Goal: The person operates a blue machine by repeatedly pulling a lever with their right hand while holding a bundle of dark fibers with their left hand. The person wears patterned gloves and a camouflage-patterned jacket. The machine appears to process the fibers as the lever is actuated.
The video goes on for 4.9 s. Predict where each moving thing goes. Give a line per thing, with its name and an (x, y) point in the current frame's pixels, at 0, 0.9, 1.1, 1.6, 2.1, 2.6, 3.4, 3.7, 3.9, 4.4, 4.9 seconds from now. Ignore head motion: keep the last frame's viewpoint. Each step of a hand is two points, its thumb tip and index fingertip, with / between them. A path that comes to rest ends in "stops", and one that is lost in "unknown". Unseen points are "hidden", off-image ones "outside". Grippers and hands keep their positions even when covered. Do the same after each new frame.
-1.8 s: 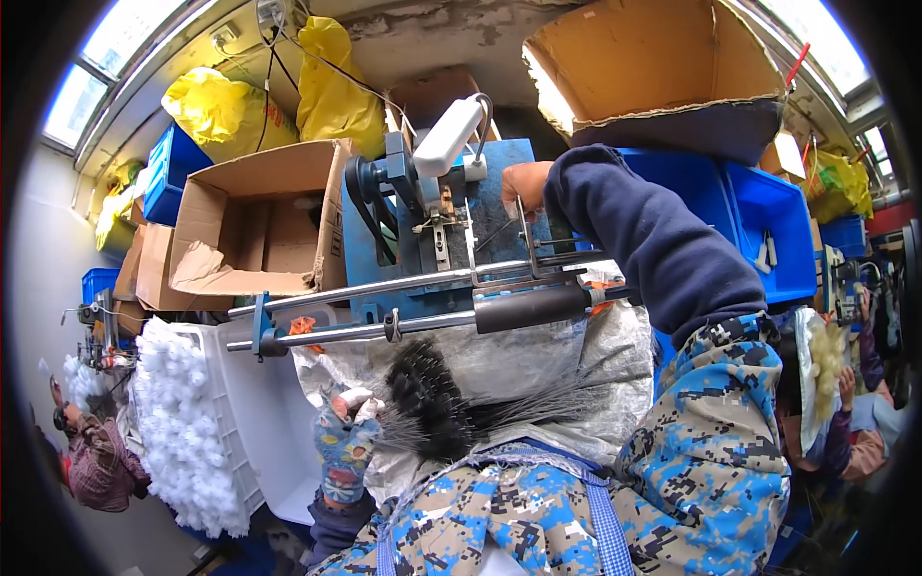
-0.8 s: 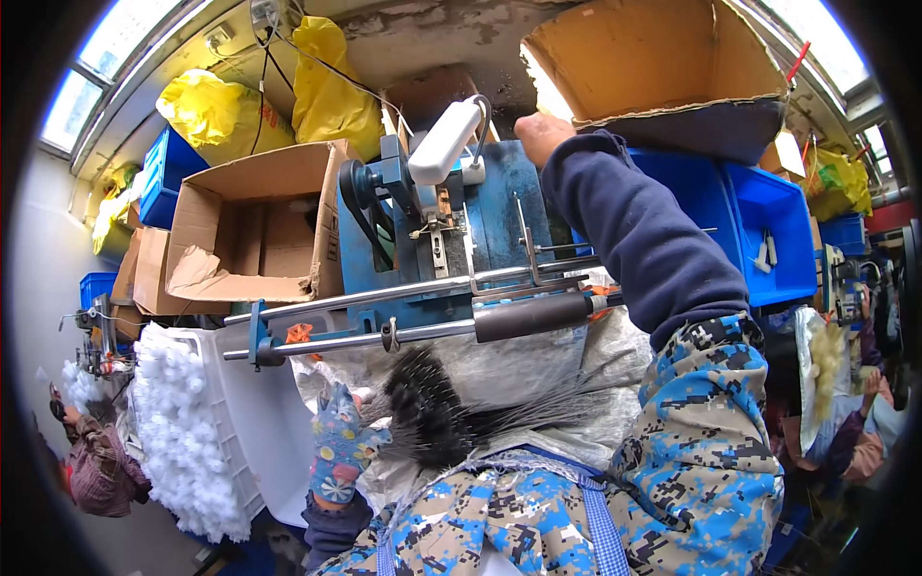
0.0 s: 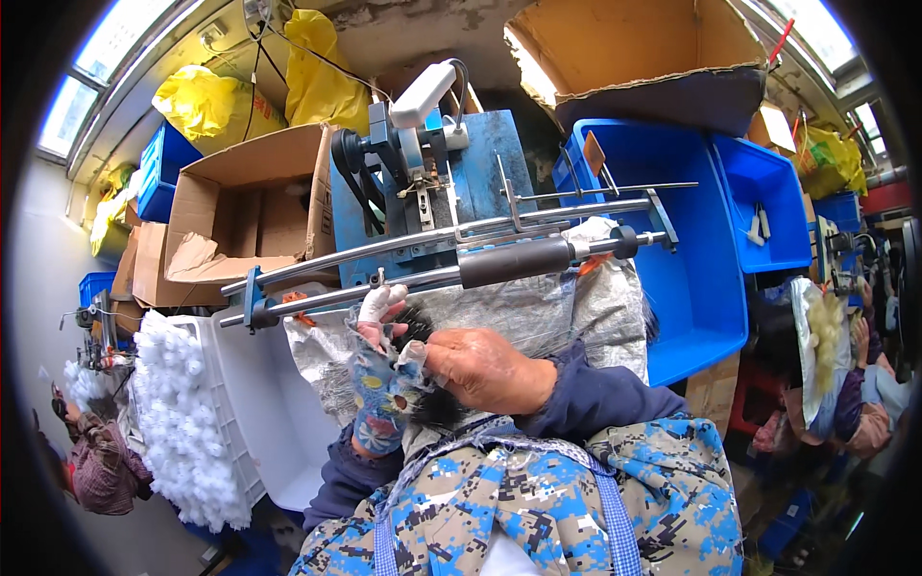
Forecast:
sliding carriage with gray handle: (514, 261) (503, 270) (501, 272) (505, 271) (469, 275) (508, 263) stops
black bristle wire brush: (411, 328) (462, 159) (459, 160) (470, 160) (447, 163) (481, 156) hidden hidden hidden hidden hidden
black bristle wire brush: hidden hidden (341, 346) (351, 342) (358, 335) (351, 352) (362, 353) (344, 356) (348, 351) (500, 301) (537, 196)
left hand: (408, 331)/(374, 286) (361, 373)/(360, 364) (349, 370)/(349, 363) (350, 370)/(347, 353) (365, 370)/(364, 358) (350, 384)/(345, 373) (369, 385)/(364, 371) (355, 388)/(351, 374) (356, 384)/(354, 372) (429, 374)/(427, 362) (376, 382)/(362, 358)
right hand: (441, 368)/(421, 355) (481, 167)/(478, 162) (480, 168)/(476, 163) (487, 177)/(493, 154) (453, 209)/(473, 163) (497, 187)/(507, 162) (531, 345)/(512, 320) (535, 351)/(528, 341) (557, 354)/(553, 345) (515, 294)/(495, 298) (552, 209)/(540, 192)

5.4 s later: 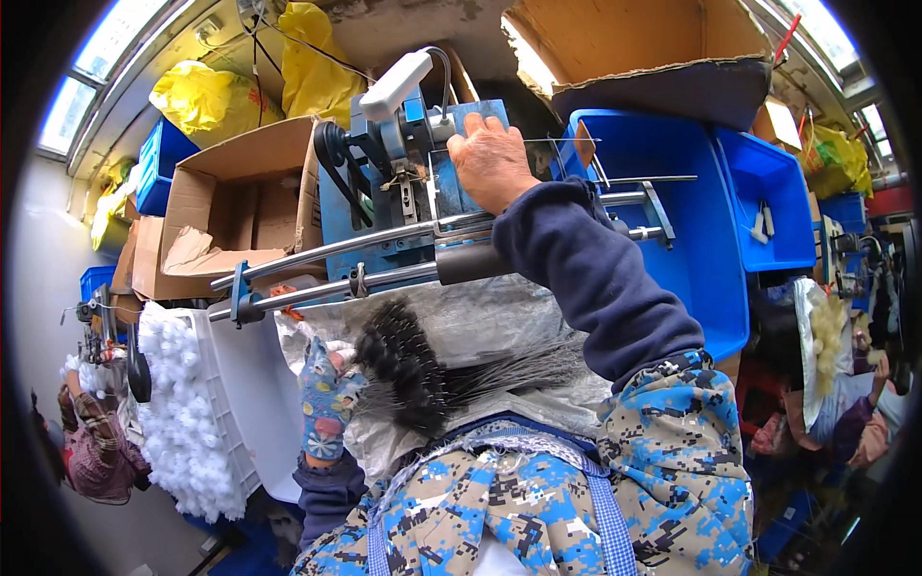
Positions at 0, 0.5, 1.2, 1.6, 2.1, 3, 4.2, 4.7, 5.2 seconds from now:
sliding carriage with gray handle: (488, 262) (486, 263) (487, 260) (461, 265) (463, 265) (494, 258) stops
black bristle wire brush: hidden hidden (228, 384) (223, 367) (269, 353) (478, 295) (446, 150) (444, 151) (456, 149)
left hand: (359, 376)/(348, 352) (350, 358)/(350, 343) (260, 399)/(271, 381) (250, 383)/(264, 382) (288, 383)/(294, 366) (409, 384)/(399, 361) (343, 371)/(335, 361) (350, 367)/(345, 361) (345, 373)/(339, 362)
right hand: (465, 158)/(465, 155) (462, 160)/(460, 158) (477, 193)/(489, 152) (451, 202)/(468, 158) (455, 203)/(470, 164) (461, 326)/(433, 319) (466, 159)/(464, 153) (467, 154)/(463, 152) (478, 172)/(483, 146)

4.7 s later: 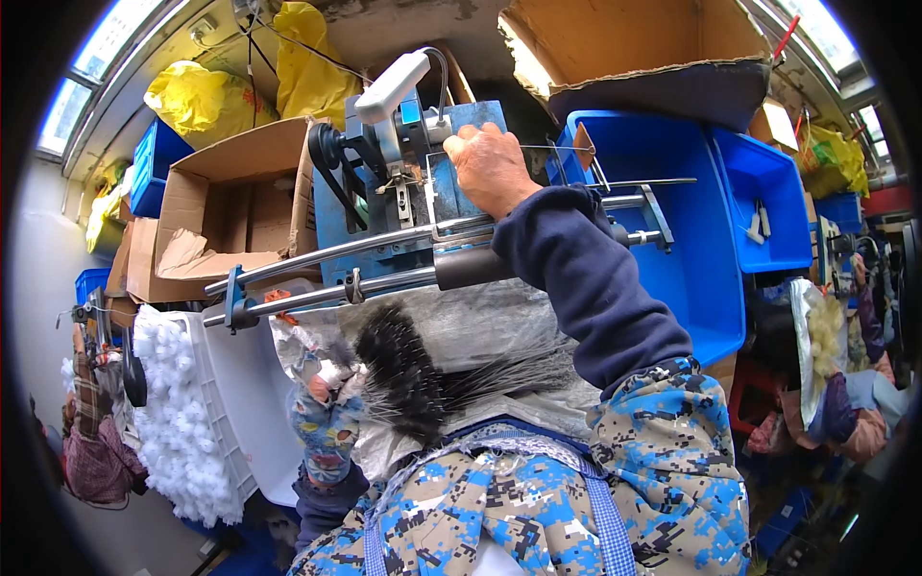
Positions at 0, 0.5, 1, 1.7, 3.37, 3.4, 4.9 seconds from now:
sliding carriage with gray handle: (487, 268) (490, 265) (442, 271) (497, 260) (488, 266) (488, 265) (494, 261)
black bristle wire brush: (439, 153) (451, 151) (418, 158) (481, 144) hidden hidden hidden
black bristle wire brush: (337, 351) (334, 356) (331, 348) (342, 358) (439, 153) (439, 153) (471, 148)
black bristle wire brush: hidden hidden hidden hidden (348, 364) (340, 360) (308, 347)
right hand: (463, 156)/(458, 154) (473, 175)/(479, 148) (425, 203)/(446, 158) (520, 153)/(516, 148) (451, 156)/(452, 154) (451, 157)/(451, 155) (493, 172)/(502, 139)

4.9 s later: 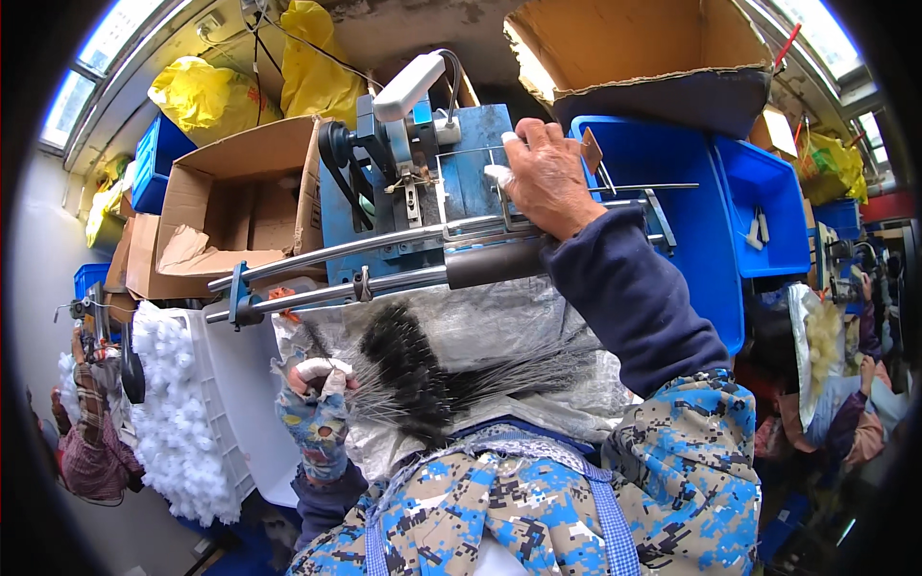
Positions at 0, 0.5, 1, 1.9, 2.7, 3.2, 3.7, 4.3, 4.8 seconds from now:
sliding carriage with gray handle: (501, 262) (496, 263) (496, 263) (493, 266) (417, 275) (503, 262) (503, 262) (494, 267) (493, 267)
black bristle wire brush: (316, 341) (298, 338) (482, 155) (443, 154) (402, 162) (484, 147) hidden hidden hidden
black bristle wire brush: hidden hidden hidden (332, 372) (328, 341) (330, 333) (382, 349) (448, 153) (445, 155)
left hand: (337, 369)/(332, 365) (321, 372)/(313, 364) (359, 379)/(342, 351) (353, 376)/(344, 364) (339, 365)/(332, 356) (340, 355)/(334, 344) (414, 372)/(402, 348) (366, 380)/(367, 363) (375, 379)/(373, 361)
right hand: (503, 174)/(512, 141) (505, 300)/(498, 288) (495, 169)/(481, 153) (460, 158)/(455, 153) (409, 210)/(429, 166) (523, 155)/(519, 148) (422, 355)/(404, 344) (468, 159)/(464, 155) (466, 159)/(461, 156)

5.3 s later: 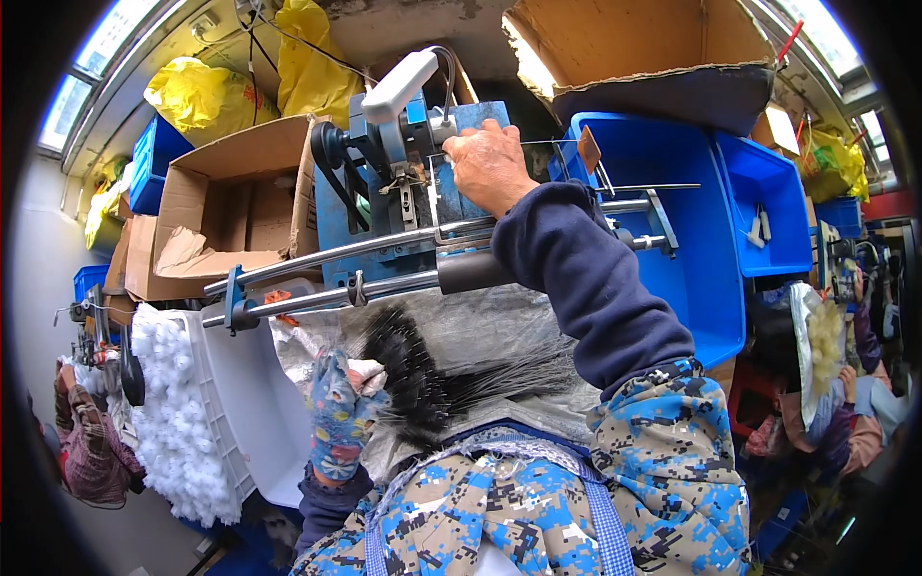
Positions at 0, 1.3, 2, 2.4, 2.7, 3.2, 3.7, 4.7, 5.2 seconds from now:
black bristle wire brush: (439, 156) (484, 145) hidden hidden hidden hidden hidden hidden hidden
black bristle wire brush: (354, 346) (353, 331) (503, 164) (442, 154) (439, 155) (437, 155) (451, 153) (474, 170) hidden
black bristle wire brush: hidden hidden hidden hidden hidden (367, 359) (388, 346) (295, 356) (545, 220)
left hand: (379, 389)/(374, 366) (356, 363)/(349, 352) (361, 384)/(352, 365) (350, 386)/(345, 366) (360, 391)/(345, 362) (379, 399)/(347, 364) (372, 381)/(363, 354) (317, 379)/(309, 362) (377, 380)/(369, 362)
right hand: (457, 160)/(454, 153) (525, 156)/(521, 150) (509, 185)/(487, 176) (462, 159)/(459, 155) (461, 160)/(456, 157) (454, 159)/(449, 155) (459, 202)/(479, 156) (547, 191)/(542, 190) (507, 255)/(482, 248)

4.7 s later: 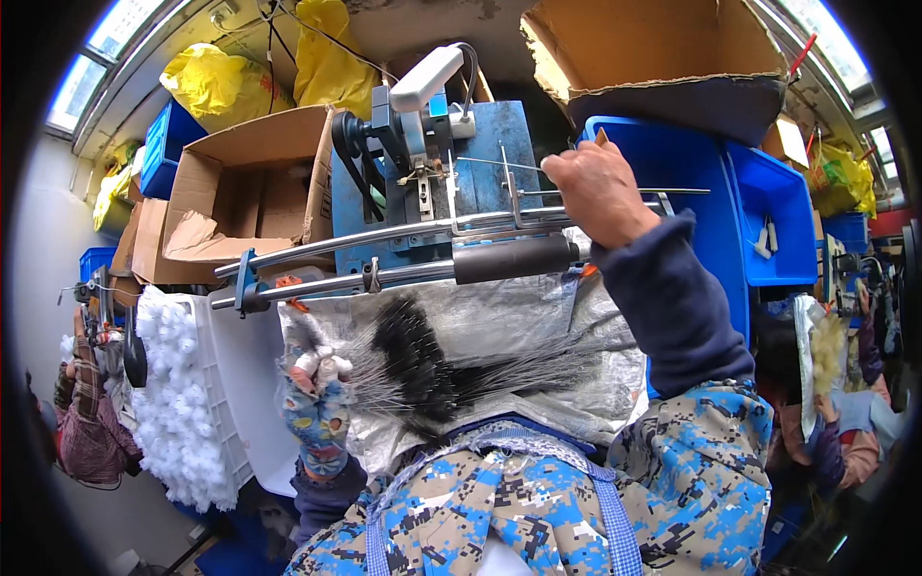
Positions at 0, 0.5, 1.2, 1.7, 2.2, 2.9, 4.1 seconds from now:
sliding carriage with gray handle: (511, 259) (511, 259) (505, 264) (504, 266) (510, 263) (445, 266) (518, 256)
black bristle wire brush: (307, 336) (569, 211) (464, 147) (463, 148) (482, 145) (429, 152) hidden
left hand: (328, 360)/(321, 343) (388, 366)/(381, 347) (373, 366)/(365, 344) (389, 375)/(382, 351) (380, 378)/(372, 355) (390, 368)/(371, 340) (378, 373)/(370, 354)
right hand: (568, 189)/(562, 188) (531, 243)/(507, 234) (481, 162)/(479, 153) (478, 160)/(476, 153) (499, 181)/(511, 146) (443, 202)/(460, 154) (541, 167)/(518, 149)

